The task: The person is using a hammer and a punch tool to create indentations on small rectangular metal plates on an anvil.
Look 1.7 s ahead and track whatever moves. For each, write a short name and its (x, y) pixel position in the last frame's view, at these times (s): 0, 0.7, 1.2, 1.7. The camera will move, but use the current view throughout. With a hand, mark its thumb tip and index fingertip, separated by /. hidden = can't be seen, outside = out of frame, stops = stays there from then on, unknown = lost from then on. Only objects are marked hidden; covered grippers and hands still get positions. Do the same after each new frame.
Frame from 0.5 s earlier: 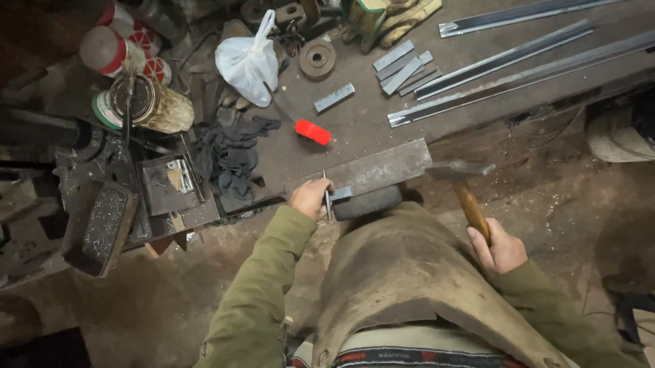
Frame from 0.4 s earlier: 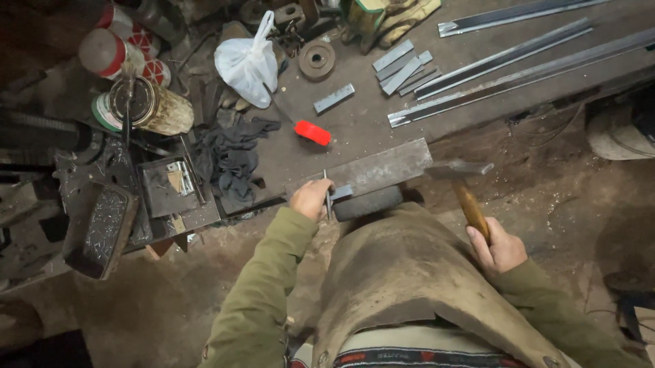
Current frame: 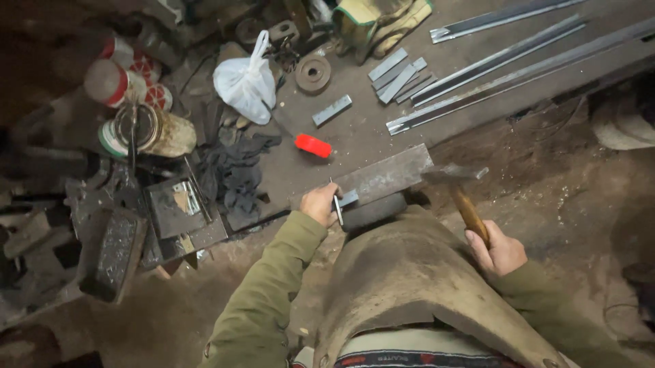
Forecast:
wooden-handled hammer: (462, 196) (479, 205) (495, 213) (503, 209)
thin steel punch: (337, 205) (328, 114) (380, 68) (380, 79)
small rectangular metal plate: (347, 198) (333, 106) (326, 116) (326, 116)
left hand: (338, 207)/(338, 193) (332, 111)/(327, 100) (386, 96)/(390, 80) (394, 102)/(386, 84)
right hand: (469, 237)/(474, 228) (480, 243)/(484, 237) (496, 251)/(501, 244) (507, 248)/(512, 241)

